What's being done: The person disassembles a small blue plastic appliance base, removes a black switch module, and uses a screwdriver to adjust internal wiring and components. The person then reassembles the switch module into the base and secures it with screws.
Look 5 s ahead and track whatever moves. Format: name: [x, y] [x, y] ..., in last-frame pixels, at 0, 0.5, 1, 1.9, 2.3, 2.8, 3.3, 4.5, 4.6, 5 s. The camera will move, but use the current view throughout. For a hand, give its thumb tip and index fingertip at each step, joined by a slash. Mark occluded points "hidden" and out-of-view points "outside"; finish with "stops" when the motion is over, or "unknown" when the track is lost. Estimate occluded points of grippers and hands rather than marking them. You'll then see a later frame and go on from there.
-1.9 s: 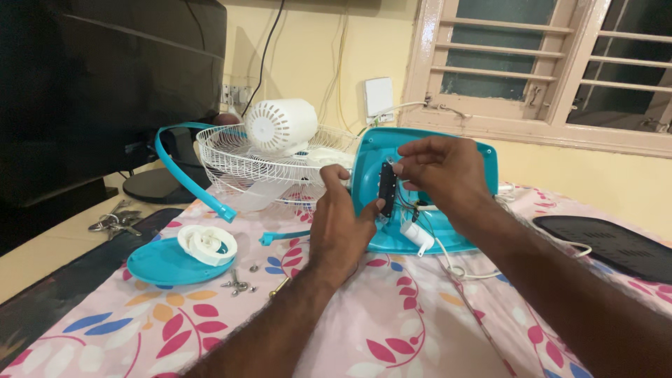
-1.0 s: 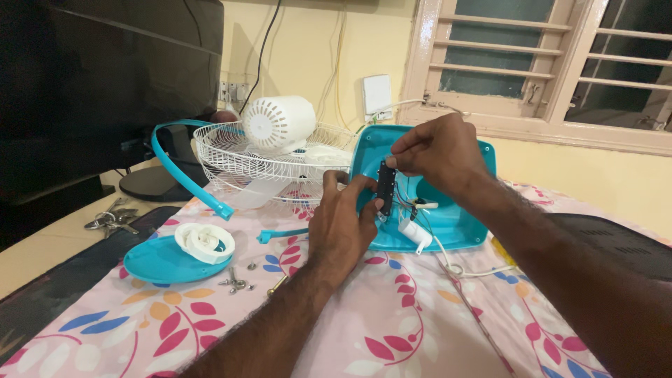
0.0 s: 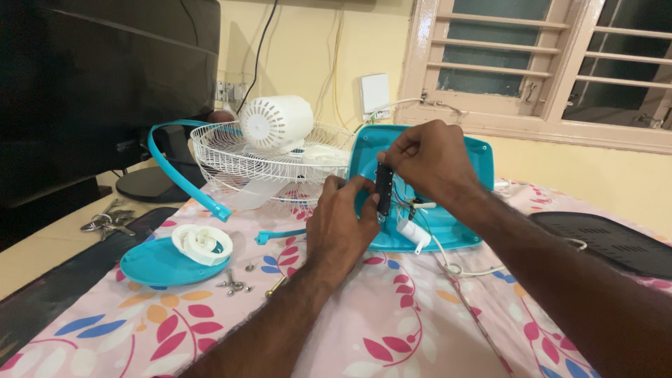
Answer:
right hand: [384, 158]/[396, 159] [382, 149]/[396, 171] [388, 166]/[396, 161] [385, 148]/[400, 174] [385, 165]/[395, 159] [385, 163]/[397, 163] [382, 156]/[398, 169] [383, 163]/[402, 163] [383, 162]/[398, 155] [384, 159]/[398, 165]

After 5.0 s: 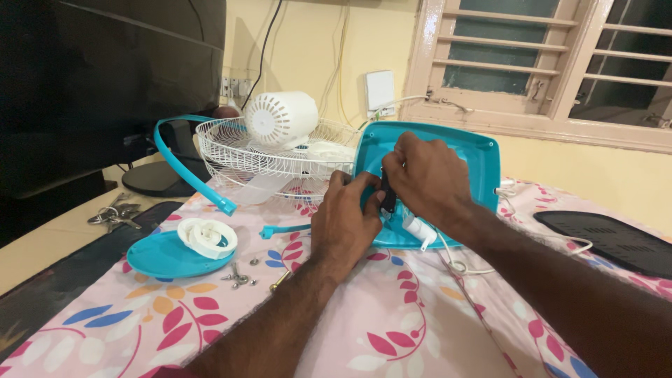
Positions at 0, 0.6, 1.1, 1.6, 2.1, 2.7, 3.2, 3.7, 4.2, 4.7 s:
right hand: [391, 156]/[404, 163] [385, 140]/[399, 163] [521, 35]/[530, 54] [495, 53]/[497, 58] [393, 159]/[407, 161] [391, 155]/[404, 158] [536, 235]/[535, 237] [579, 260]/[571, 255] [597, 287]/[595, 282] [582, 274]/[574, 266]

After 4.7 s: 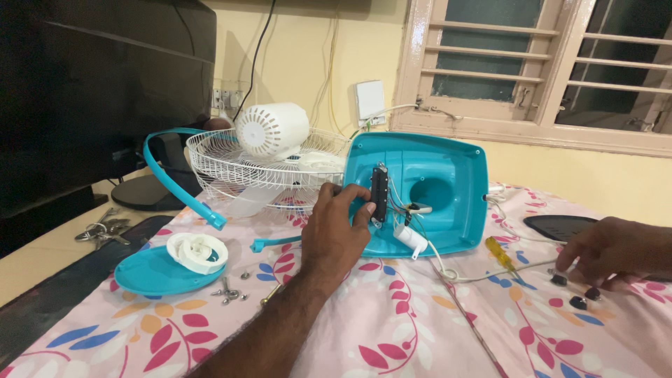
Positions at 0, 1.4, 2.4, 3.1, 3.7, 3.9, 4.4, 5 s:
right hand: [568, 275]/[561, 267] [387, 234]/[388, 230] [376, 231]/[383, 229] [371, 224]/[382, 238] [370, 217]/[382, 248] [372, 220]/[387, 257] [376, 226]/[385, 230] [373, 224]/[388, 243]

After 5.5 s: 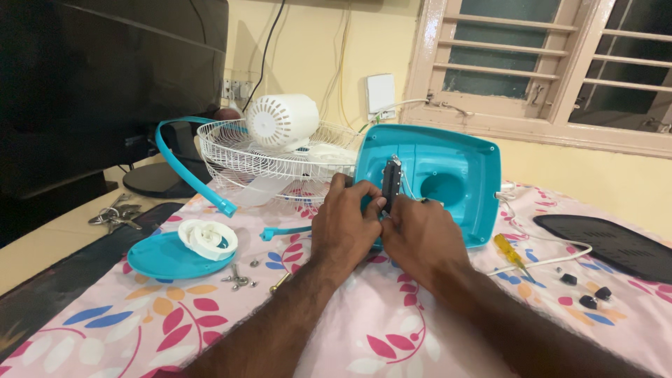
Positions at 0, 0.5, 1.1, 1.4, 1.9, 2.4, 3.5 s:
yellow-handled screwdriver: [512, 255] [512, 255] [512, 255] [512, 255] [512, 255] [515, 253] [420, 232]
right hand: [388, 220]/[399, 223] [389, 224]/[400, 219] [387, 220]/[398, 224] [389, 220]/[399, 231] [413, 212]/[420, 223] [510, 254]/[510, 243] [423, 241]/[433, 245]

